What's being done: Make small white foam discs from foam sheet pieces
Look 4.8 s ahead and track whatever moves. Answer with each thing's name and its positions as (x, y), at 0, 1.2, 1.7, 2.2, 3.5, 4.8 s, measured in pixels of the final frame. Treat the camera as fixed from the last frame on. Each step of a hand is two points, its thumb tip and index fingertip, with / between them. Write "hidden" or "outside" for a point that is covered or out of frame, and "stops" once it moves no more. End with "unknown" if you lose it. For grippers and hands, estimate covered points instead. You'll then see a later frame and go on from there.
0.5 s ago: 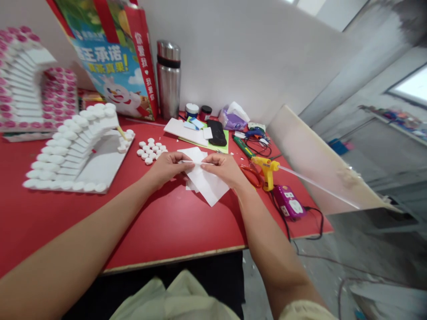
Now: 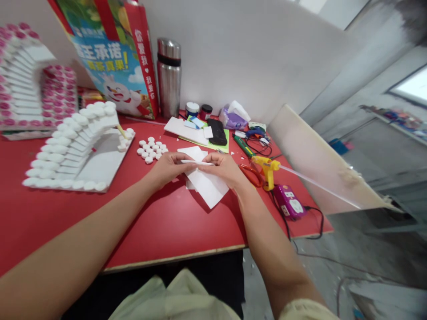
white foam sheet piece: (209, 184) (209, 176) (209, 176) (208, 176) (209, 171) (210, 176)
left hand: (199, 168)/(195, 165) (196, 159)/(197, 161) (189, 157)/(194, 154) (188, 156)/(196, 156) (189, 160)/(197, 156) (191, 158)/(196, 159)
right hand: (197, 167)/(202, 166) (205, 156)/(203, 158) (210, 161)/(207, 159) (210, 160)/(207, 160) (208, 163)/(206, 156) (209, 164)/(202, 161)

